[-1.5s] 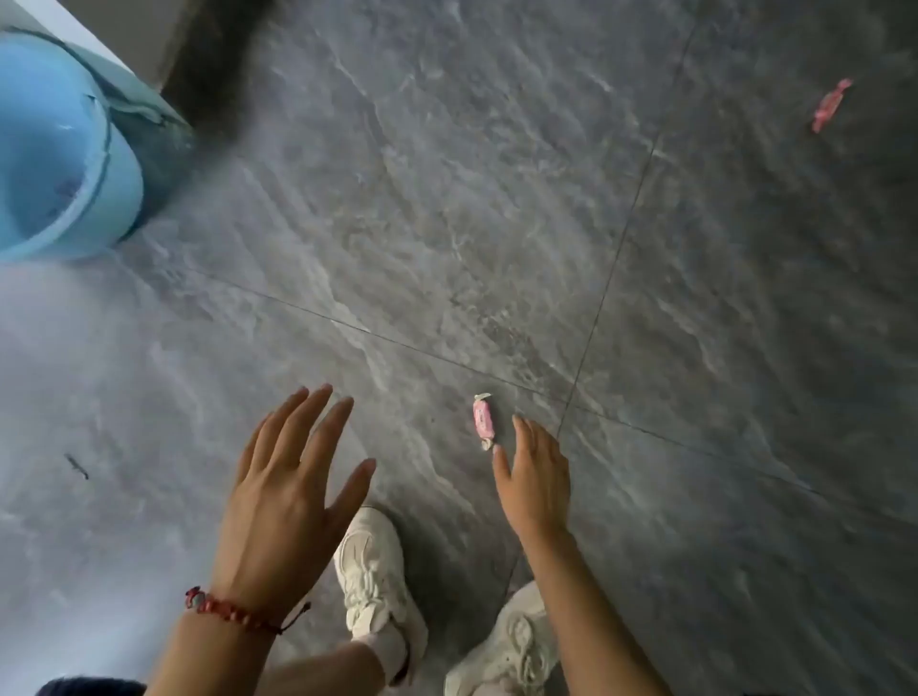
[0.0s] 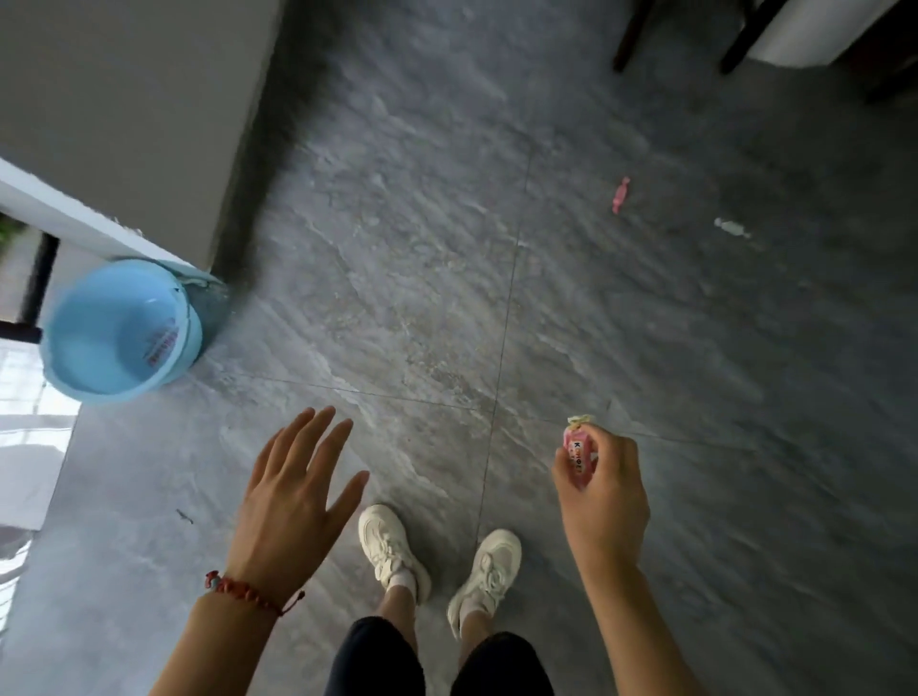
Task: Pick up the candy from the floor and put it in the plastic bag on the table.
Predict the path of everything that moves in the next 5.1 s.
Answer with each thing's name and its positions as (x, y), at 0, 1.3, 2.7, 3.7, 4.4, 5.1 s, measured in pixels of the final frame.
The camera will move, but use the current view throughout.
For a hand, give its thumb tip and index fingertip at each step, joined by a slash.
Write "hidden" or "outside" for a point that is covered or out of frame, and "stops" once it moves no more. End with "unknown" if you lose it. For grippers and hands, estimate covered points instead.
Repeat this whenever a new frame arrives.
light pink candy with gold ends: (579, 451) outside (697, 193) (757, 155) outside outside
coral pink wrapped candy: (621, 195) (621, 195) (623, 189) (685, 124) outside outside
left hand: (372, 461)/(347, 428) outside (625, 197)/(616, 186) (688, 130)/(680, 128) outside outside
right hand: (558, 450)/(578, 428) outside (689, 191)/(701, 187) (746, 153)/(760, 147) outside outside

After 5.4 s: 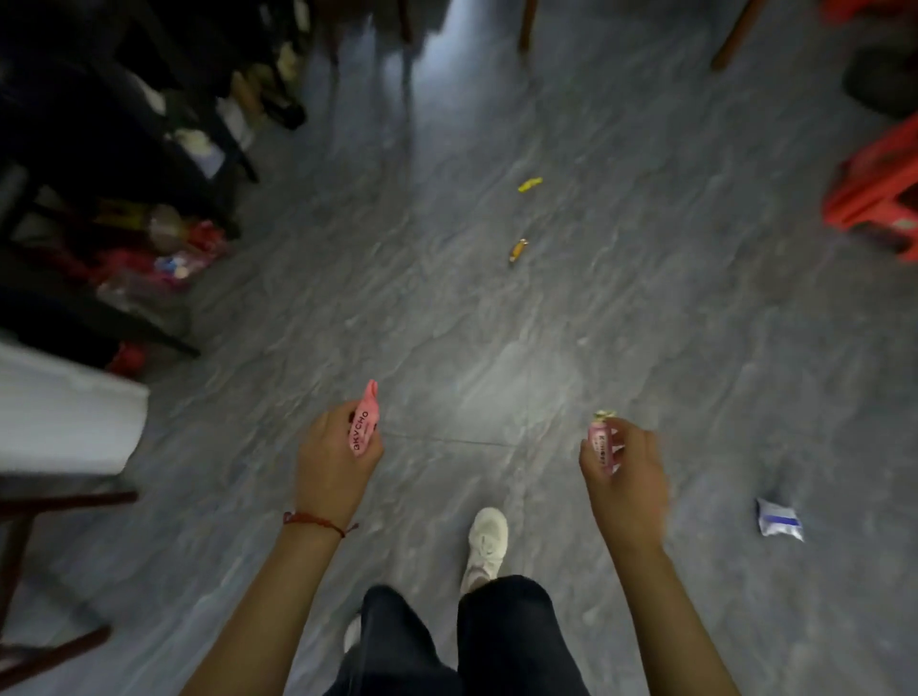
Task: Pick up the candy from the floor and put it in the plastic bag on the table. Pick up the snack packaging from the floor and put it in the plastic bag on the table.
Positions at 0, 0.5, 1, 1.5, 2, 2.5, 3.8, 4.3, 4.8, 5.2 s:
light pink candy with gold ends: (602, 443) (703, 269) (752, 80) outside outside outside outside outside outside outside
coral pink wrapped candy: (363, 420) (524, 199) (600, 19) outside outside outside outside outside outside hidden
left hand: (374, 428)/(367, 421) (529, 215)/(524, 196) (598, 40)/(600, 19) outside outside outside outside outside outside outside
right hand: (585, 441)/(603, 419) (696, 257)/(711, 240) (750, 60)/(762, 47) outside outside outside outside outside outside outside

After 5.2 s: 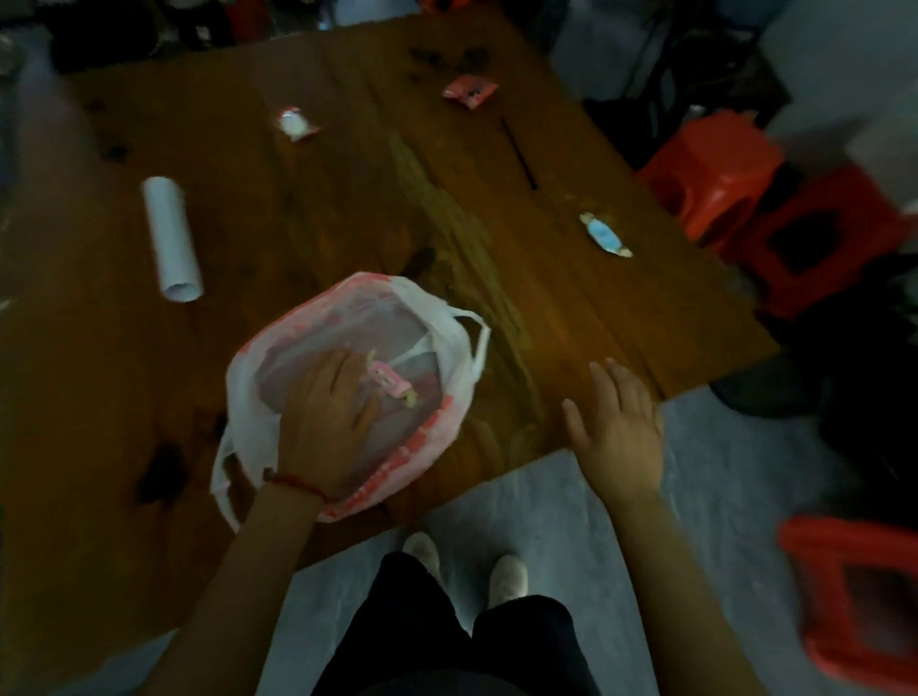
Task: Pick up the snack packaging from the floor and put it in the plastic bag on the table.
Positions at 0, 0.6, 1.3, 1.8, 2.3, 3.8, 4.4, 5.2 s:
left hand: (380, 382)/(358, 374) (784, 567)/(748, 509) outside outside unknown
right hand: (568, 397)/(593, 371) outside outside outside unknown

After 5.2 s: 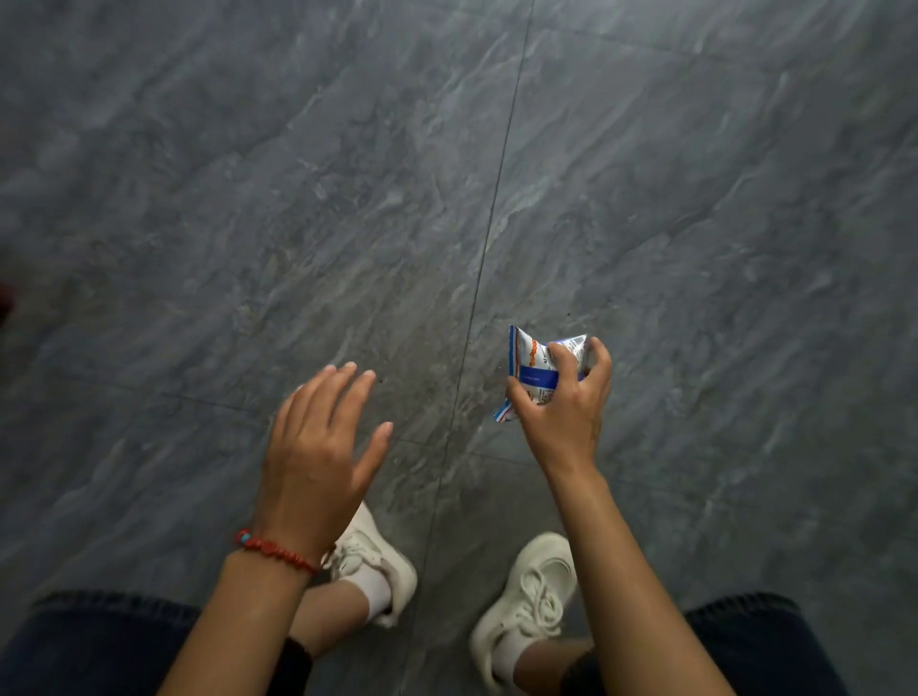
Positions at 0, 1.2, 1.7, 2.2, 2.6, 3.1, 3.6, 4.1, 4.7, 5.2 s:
blue and silver snack packet: (542, 373) hidden hidden hidden hidden outside outside outside outside outside

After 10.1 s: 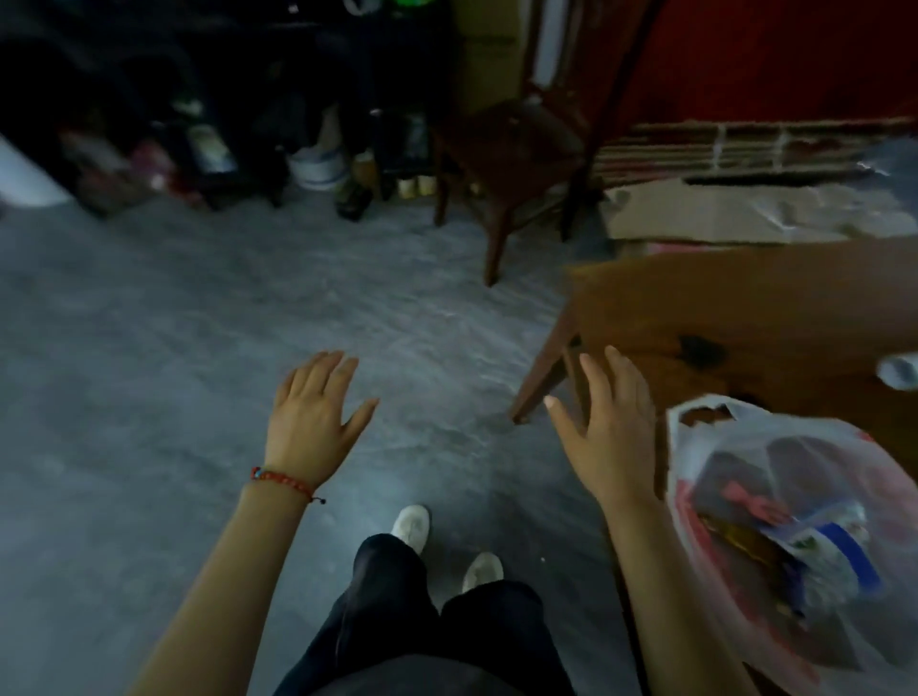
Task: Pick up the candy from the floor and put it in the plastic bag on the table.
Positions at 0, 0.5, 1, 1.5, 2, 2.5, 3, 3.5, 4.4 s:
yellow wrapped candy: (277, 456) (277, 456) (277, 456) (277, 456) (278, 454) (270, 447) (167, 412) (3, 381) outside
left hand: (378, 385)/(352, 371) (32, 458)/(16, 458) outside (114, 470)/(97, 478) (189, 490)/(175, 497) (192, 500)/(178, 507) (63, 498)/(56, 509) outside outside
right hand: (546, 394)/(580, 356) (216, 363)/(246, 323) (84, 366)/(109, 340) (209, 427)/(221, 416) (274, 459)/(272, 447) (269, 455)/(265, 445) (160, 418)/(154, 407) outside outside

